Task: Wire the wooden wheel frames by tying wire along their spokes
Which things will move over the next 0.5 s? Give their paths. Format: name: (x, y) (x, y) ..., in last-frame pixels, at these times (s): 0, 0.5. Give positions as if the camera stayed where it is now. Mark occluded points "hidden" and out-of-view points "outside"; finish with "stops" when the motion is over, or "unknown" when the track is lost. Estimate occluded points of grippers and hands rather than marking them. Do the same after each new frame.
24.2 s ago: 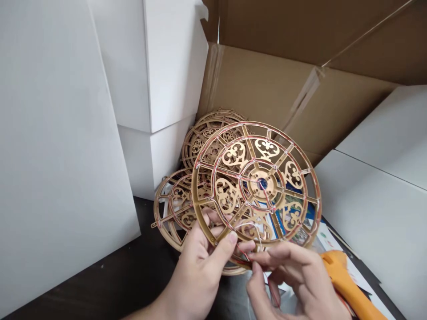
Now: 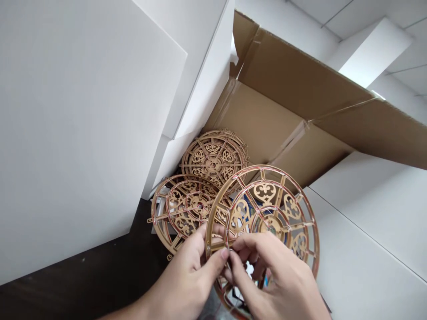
ornate wooden wheel frame with red wire: (264, 233) (272, 242)

